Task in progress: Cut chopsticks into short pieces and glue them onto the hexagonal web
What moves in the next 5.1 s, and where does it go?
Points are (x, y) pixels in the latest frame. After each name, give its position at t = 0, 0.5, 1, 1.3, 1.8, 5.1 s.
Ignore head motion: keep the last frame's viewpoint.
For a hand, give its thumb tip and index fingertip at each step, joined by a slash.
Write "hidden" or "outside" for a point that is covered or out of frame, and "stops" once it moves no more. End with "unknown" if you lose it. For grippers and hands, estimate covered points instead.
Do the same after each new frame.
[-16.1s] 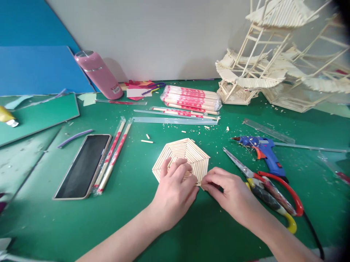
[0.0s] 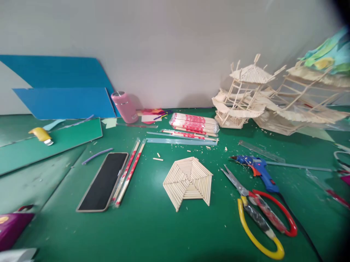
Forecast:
longer cut chopstick piece: hidden hidden hidden (196, 191) (194, 187) (188, 203)
short chopstick offcut: hidden hidden hidden (208, 189) (205, 187) (218, 182)

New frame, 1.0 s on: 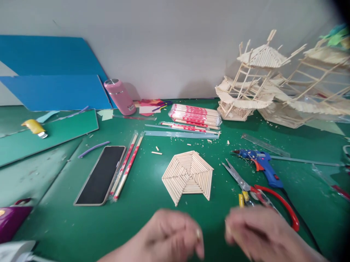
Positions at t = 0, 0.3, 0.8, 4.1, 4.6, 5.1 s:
longer cut chopstick piece: hidden (195, 190) (193, 185) (186, 201) (193, 202) (201, 215)
short chopstick offcut: hidden (208, 186) (204, 183) (217, 177) stops

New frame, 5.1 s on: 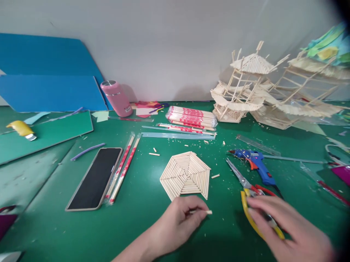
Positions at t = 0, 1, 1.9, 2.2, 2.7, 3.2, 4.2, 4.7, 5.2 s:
longer cut chopstick piece: (201, 212) (190, 198) (188, 196) (188, 194) (193, 194) (191, 194) (191, 194) (193, 192) (194, 192)
left hand: (209, 211)/(211, 221) (174, 191)/(180, 186) (181, 194)/(183, 191) (181, 194)/(183, 191) (181, 195)/(184, 197) (181, 194)/(184, 195) (182, 197)/(187, 200) stops

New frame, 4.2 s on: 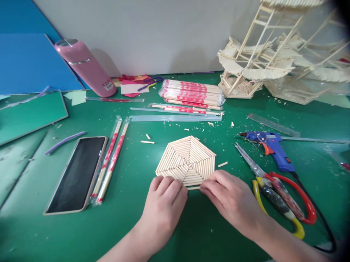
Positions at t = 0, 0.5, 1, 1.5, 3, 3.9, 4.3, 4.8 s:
left hand: (183, 193)/(189, 195) (184, 194)/(189, 194) (184, 193)/(189, 194) (184, 192)/(189, 194) (183, 189)/(183, 189) (183, 191)/(186, 193) stops
right hand: (206, 187)/(202, 190) (213, 187)/(208, 181) (213, 187)/(208, 181) (210, 185)/(207, 182) (208, 186)/(202, 189) (209, 185)/(205, 181) stops

